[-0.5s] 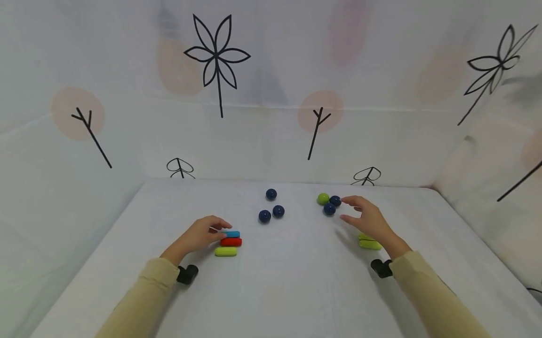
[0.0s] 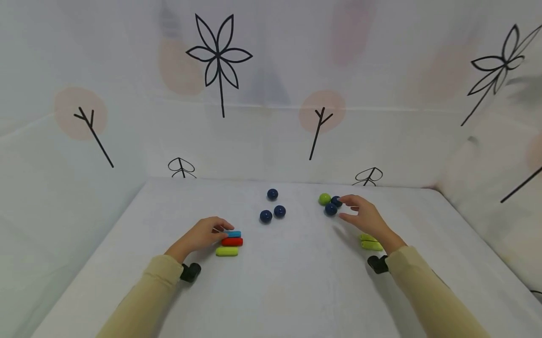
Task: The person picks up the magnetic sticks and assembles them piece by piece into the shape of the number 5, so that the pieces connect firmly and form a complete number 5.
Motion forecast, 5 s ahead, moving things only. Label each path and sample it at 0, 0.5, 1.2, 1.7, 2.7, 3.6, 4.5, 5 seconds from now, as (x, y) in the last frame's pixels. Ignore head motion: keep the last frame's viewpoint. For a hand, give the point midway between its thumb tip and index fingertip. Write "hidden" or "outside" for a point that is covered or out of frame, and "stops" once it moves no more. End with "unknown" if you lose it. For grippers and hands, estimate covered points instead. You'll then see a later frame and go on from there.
light blue magnetic stick: (232, 234) (232, 234) (240, 229) (255, 230) (285, 241) (293, 246) stops
dark blue ball: (331, 209) (331, 209) (331, 209) (331, 209) (329, 212) (330, 213) (319, 221) (312, 232)
left hand: (236, 234) (236, 233) (245, 229) (260, 231) (289, 241) (299, 245) stops
right hand: (348, 208) (345, 207) (344, 208) (343, 210) (340, 212) (339, 213) (329, 222) (322, 234)

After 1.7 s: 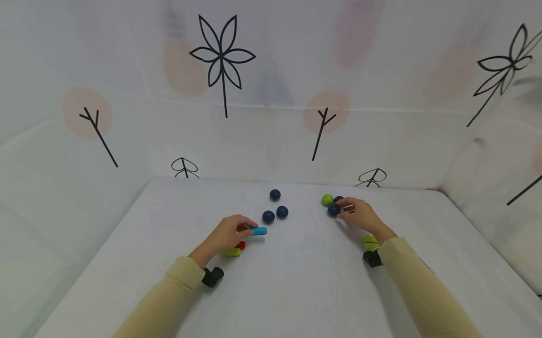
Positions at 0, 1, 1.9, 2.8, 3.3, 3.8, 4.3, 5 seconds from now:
light blue magnetic stick: (257, 231) (287, 242) (295, 247) stops
dark blue ball: (334, 210) (332, 213) (333, 214) (322, 222) (314, 233) (312, 244) stops
left hand: (262, 232) (291, 242) (301, 246) (302, 246) (302, 246) (302, 246) (302, 244) (295, 236)
right hand: (345, 211) (342, 213) (342, 214) (332, 223) (324, 235) (321, 245) stops

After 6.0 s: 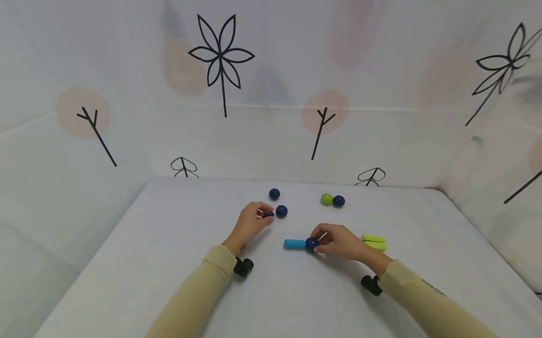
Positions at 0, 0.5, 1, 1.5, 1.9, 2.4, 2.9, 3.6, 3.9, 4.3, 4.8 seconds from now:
dark blue ball: (268, 216) (268, 216) (268, 215) (269, 218) (270, 224) (272, 233) (276, 241) stops
left hand: (281, 216) (279, 214) (279, 216) (280, 218) (281, 224) (283, 233) (286, 242) (286, 241) (281, 238) (271, 236) (256, 235)

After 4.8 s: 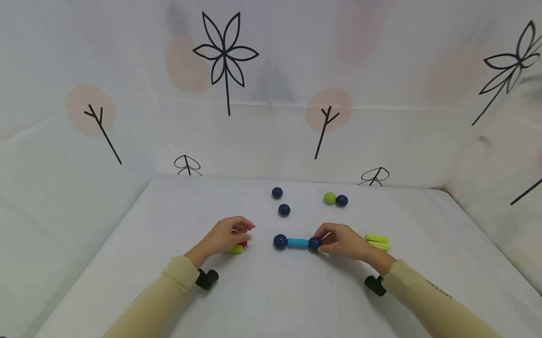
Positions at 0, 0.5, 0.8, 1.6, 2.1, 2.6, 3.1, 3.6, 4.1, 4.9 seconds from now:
red magnetic stick: (242, 243) (242, 243) (242, 243) (239, 233) (248, 236) (260, 244) (270, 254) (277, 258) stops
left hand: (259, 234) (247, 237) (244, 240) (245, 233) (255, 235) (267, 243) (278, 252) (284, 248) (288, 246) unknown

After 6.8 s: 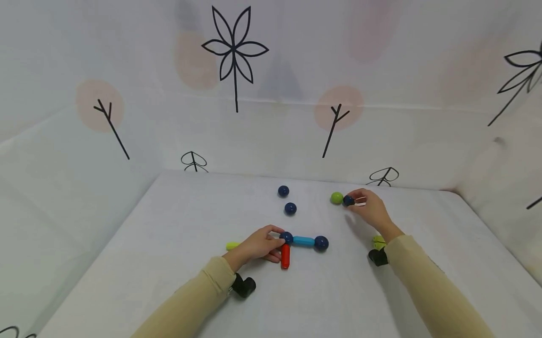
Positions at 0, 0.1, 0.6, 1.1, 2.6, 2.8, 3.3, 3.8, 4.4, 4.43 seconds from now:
dark blue ball: (349, 201) (349, 201) (348, 212) (341, 221) (316, 248) (313, 255) (298, 275) (292, 274) (288, 273) (288, 273)
right hand: (358, 202) (358, 202) (356, 212) (350, 223) (324, 250) (320, 257) (306, 276) (303, 274) (306, 270) (306, 270)

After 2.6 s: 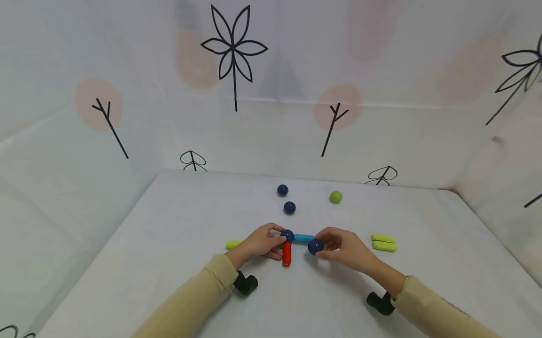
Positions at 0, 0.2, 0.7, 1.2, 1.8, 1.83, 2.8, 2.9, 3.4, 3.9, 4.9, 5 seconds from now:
dark blue ball: (315, 247) (312, 253) (297, 273) (291, 273) (287, 272) stops
right hand: (323, 249) (319, 256) (305, 275) (302, 273) (305, 268) (306, 268) (332, 261) (335, 260) (351, 258) (366, 256) (391, 250) (392, 250)

